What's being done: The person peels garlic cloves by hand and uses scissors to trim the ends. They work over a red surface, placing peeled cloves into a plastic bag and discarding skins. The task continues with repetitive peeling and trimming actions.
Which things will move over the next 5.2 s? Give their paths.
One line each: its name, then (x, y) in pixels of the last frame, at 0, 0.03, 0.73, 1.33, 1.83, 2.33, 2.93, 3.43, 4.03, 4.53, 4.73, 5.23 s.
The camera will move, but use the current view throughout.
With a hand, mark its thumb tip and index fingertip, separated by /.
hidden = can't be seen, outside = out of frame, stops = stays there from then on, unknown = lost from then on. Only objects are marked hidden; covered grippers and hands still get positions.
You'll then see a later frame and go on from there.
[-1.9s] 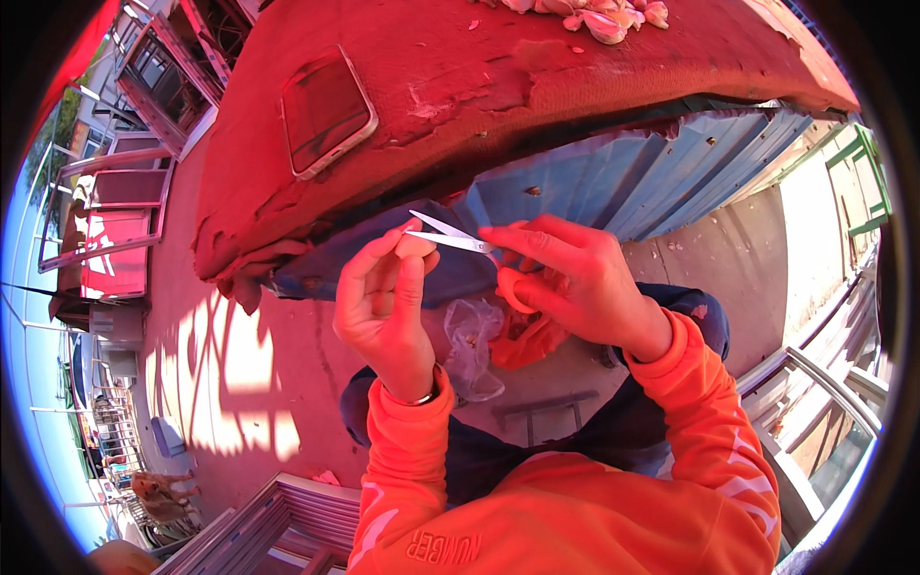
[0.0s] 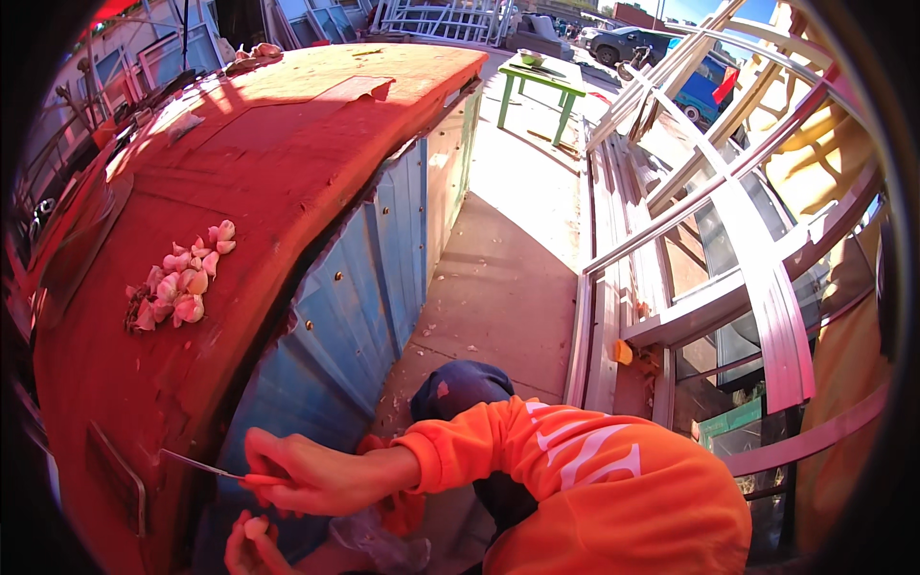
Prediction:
orange-handled scissors: (241, 479) (241, 478) (250, 501) (249, 471) (255, 458) (249, 478) (254, 446) (268, 405) (301, 249) (320, 236) (320, 238) (308, 246)
garlic clove: (256, 528) (258, 527) (268, 520) (262, 513) (264, 510) (266, 506) (330, 534) hidden hidden hidden hidden hidden
left hand: (253, 532)/(239, 522) (254, 532)/(240, 522) (273, 525)/(256, 518) (263, 520)/(243, 507) (269, 520)/(246, 506) (273, 516)/(246, 506) (323, 540)/(316, 530) (367, 541)/(364, 537) (343, 490)/(339, 490) (132, 331)/(132, 312) (147, 338)/(141, 320) (156, 341)/(139, 335)
right hand: (259, 495)/(263, 480) (259, 497)/(260, 479) (273, 525)/(255, 487) (277, 500)/(239, 466) (273, 481)/(249, 456) (278, 510)/(240, 477) (261, 467)/(237, 447) (247, 372)/(221, 373) (323, 263)/(290, 241) (329, 255)/(309, 234) (330, 255)/(309, 237) (319, 267)/(296, 246)

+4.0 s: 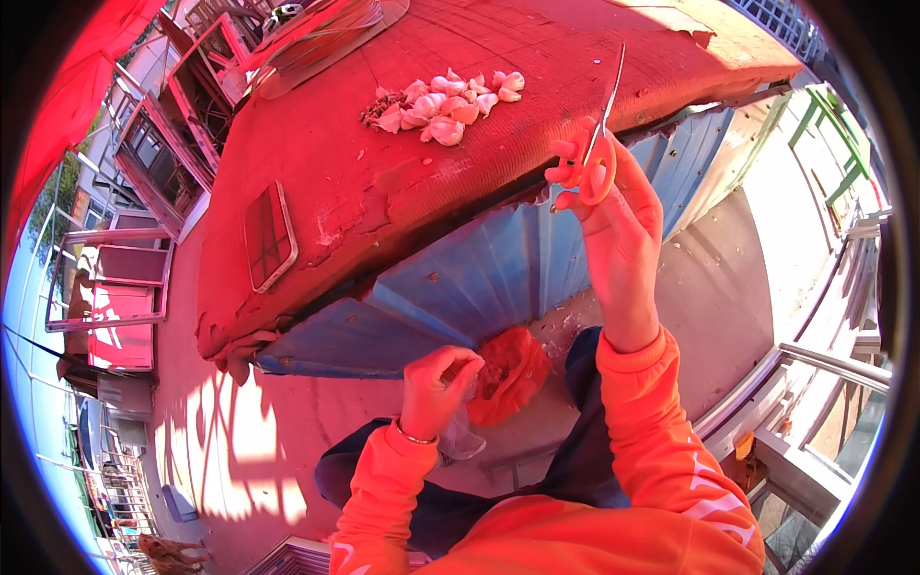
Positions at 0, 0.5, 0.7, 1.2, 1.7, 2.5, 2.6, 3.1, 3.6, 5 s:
orange-handled scissors: (598, 141) (616, 140) (615, 142) (600, 141) (560, 156) (442, 333) (448, 345) (446, 369) (448, 373) (445, 359)
garlic clove: hidden hidden hidden (389, 132) (390, 158) (368, 324) (378, 335) (391, 359) (393, 360) (408, 376)
left hand: (475, 361)/(472, 358) (374, 124)/(382, 108) (386, 136)/(387, 119) (395, 142)/(379, 131) (403, 168)/(384, 147) (379, 331)/(363, 307) (387, 341)/(373, 318) (402, 364)/(388, 345) (407, 362)/(385, 354) (413, 384)/(410, 364)
right hand: (614, 167)/(588, 127) (618, 162)/(604, 131) (618, 163)/(603, 134) (603, 166)/(587, 134) (561, 186)/(551, 147) (466, 352)/(443, 325) (471, 361)/(450, 338) (470, 384)/(451, 360) (467, 389)/(451, 366) (463, 380)/(443, 355)

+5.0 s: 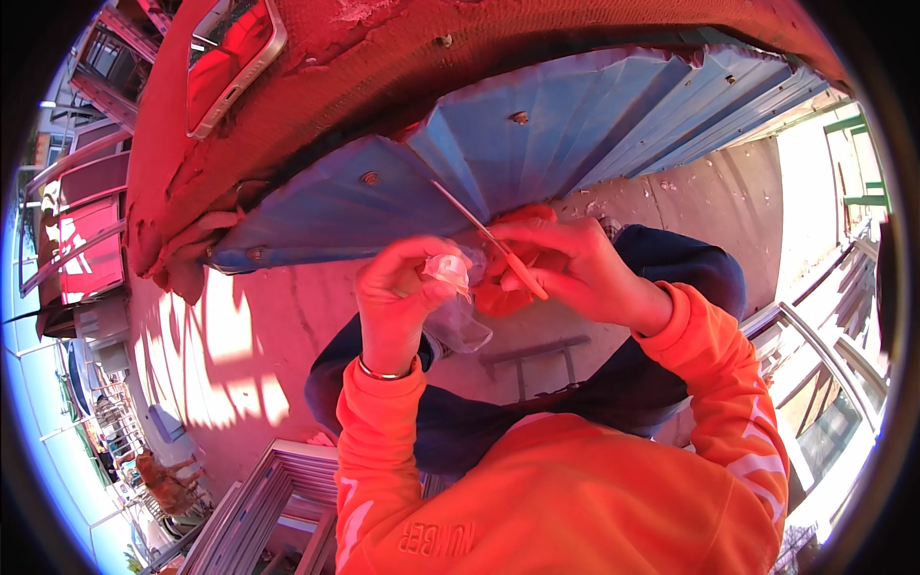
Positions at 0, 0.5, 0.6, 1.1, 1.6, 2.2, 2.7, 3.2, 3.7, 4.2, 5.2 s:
orange-handled scissors: (496, 244) (454, 258) (451, 262) (431, 283) (432, 287) (444, 283) (428, 283) stops
garlic clove: (446, 270) (480, 293) (478, 301) (466, 282) (460, 283) (462, 272) (446, 271) (453, 274) stops
left hand: (454, 283)/(446, 251) (489, 310)/(489, 279) (484, 314)/(484, 283) (473, 297)/(463, 270) (469, 291)/(455, 264) (461, 287)/(461, 247) (452, 281)/(446, 248) (463, 283)/(455, 261) (470, 287)/(457, 266) (471, 291)/(456, 271) (471, 290)/(457, 262)
right hand: (519, 277)/(494, 240) (490, 321)/(477, 307) (493, 326)/(477, 313) (494, 283)/(495, 273) (494, 272)/(496, 270) (485, 274)/(477, 260) (502, 248)/(502, 239) (482, 281)/(464, 268) (478, 282)/(473, 266) (479, 286)/(476, 272) (484, 287)/(487, 271)

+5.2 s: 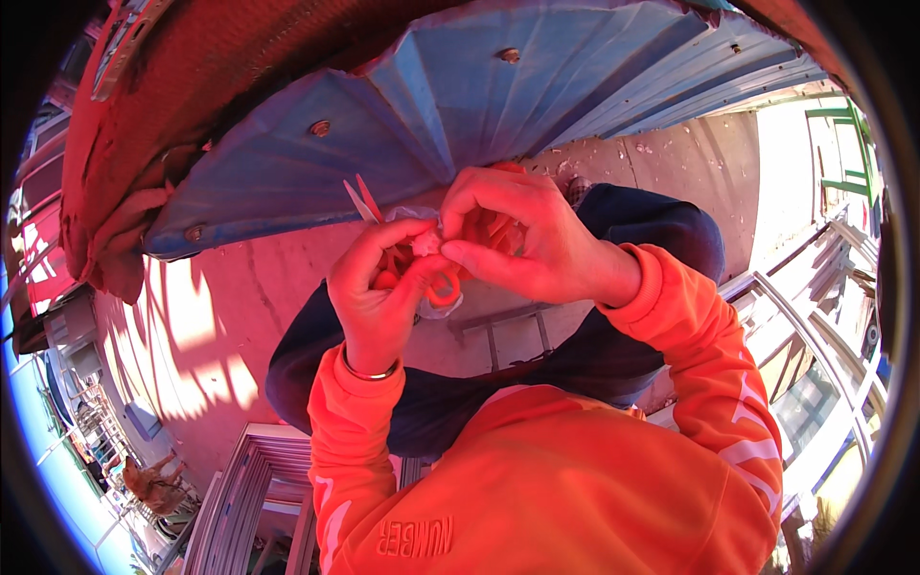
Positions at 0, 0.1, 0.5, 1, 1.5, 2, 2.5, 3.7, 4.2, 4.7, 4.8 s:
orange-handled scissors: (398, 253) (398, 254) (395, 254) (398, 255) (390, 249) (397, 245) (391, 248) (417, 255) (399, 251) stops
garlic clove: (427, 244) (428, 244) (423, 244) (427, 244) (413, 231) (419, 228) (403, 223) (422, 235) (405, 224) stops
left hand: (442, 257)/(425, 226) (443, 257)/(425, 227) (439, 258)/(420, 227) (434, 250)/(423, 221) (423, 247)/(407, 214) (424, 241)/(414, 210) (415, 235)/(404, 198) (423, 243)/(424, 213) (406, 232)/(410, 200) (412, 236)/(410, 204) (415, 239)/(411, 206)
right hand: (458, 255)/(462, 236) (456, 254)/(461, 236) (459, 234)/(465, 226) (451, 245)/(457, 242) (469, 221)/(476, 216) (449, 220)/(463, 223) (455, 221)/(467, 209) (452, 249)/(449, 237) (472, 240)/(470, 232) (451, 233)/(459, 224) (459, 203)/(472, 200)

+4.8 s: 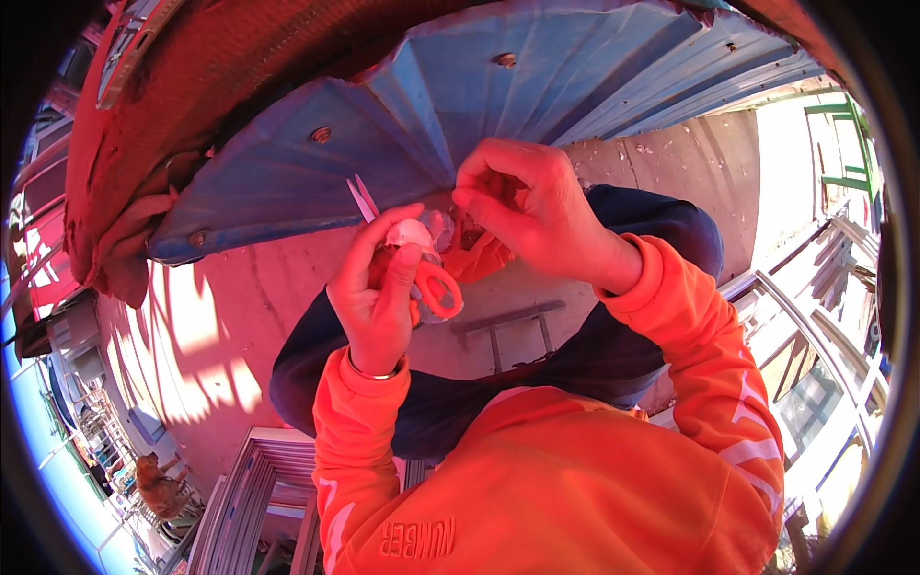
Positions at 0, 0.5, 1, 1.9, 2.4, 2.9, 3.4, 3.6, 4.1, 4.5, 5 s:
orange-handled scissors: (397, 256) (404, 257) (404, 254) (407, 252) (413, 255) (405, 254) (415, 258) (421, 267) (428, 277) (423, 270) (400, 272)
garlic clove: (410, 233) (424, 240) (419, 239) (426, 230) (433, 227) (410, 223) (422, 224) (423, 236) (431, 253) (402, 240) (372, 241)
thin garlic sliver: hidden hidden hidden hidden hidden hidden hidden hidden hidden (448, 229) (452, 198)
left hand: (415, 243)/(411, 210) (434, 246)/(418, 219) (430, 251)/(415, 222) (431, 248)/(418, 205) (429, 243)/(428, 200) (416, 237)/(411, 206) (419, 231)/(417, 205) (424, 247)/(418, 224) (436, 259)/(417, 239) (408, 241)/(412, 235) (387, 240)/(395, 235)
right hand: (458, 207)/(471, 204) (463, 213)/(458, 208) (449, 241)/(408, 224) (450, 229)/(451, 222) (462, 220)/(460, 220) (465, 215)/(465, 212) (442, 233)/(438, 214) (440, 253)/(439, 225) (441, 276)/(442, 245) (446, 248)/(450, 228) (462, 207)/(456, 185)

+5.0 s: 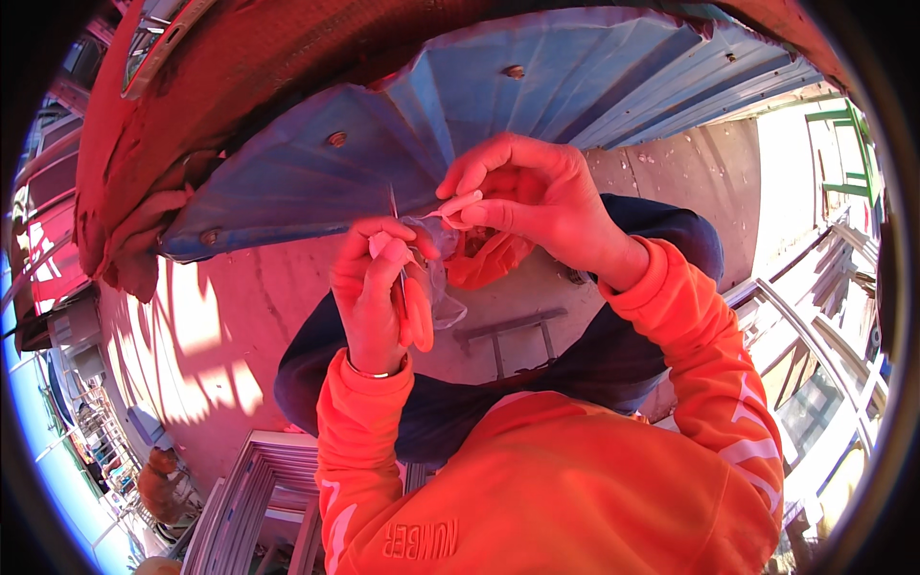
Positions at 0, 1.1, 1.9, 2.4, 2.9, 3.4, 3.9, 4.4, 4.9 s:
orange-handled scissors: (407, 276) (430, 266) (481, 272) hidden outside stops
garlic clove: (381, 244) (416, 219) (418, 250) (438, 227) (437, 204) (455, 209) (471, 194) (477, 168) (466, 184)
left hand: (396, 244)/(403, 239) (415, 230)/(431, 224) (409, 256)/(440, 251) (437, 226)/(451, 265) (449, 207)/(456, 227) (444, 211)/(448, 233) (442, 208)/(446, 225) (452, 212)/(457, 200) (466, 208)/(454, 185)
right hand: (469, 213)/(464, 192) (462, 278)/(469, 233) (485, 302)/(498, 261) unknown

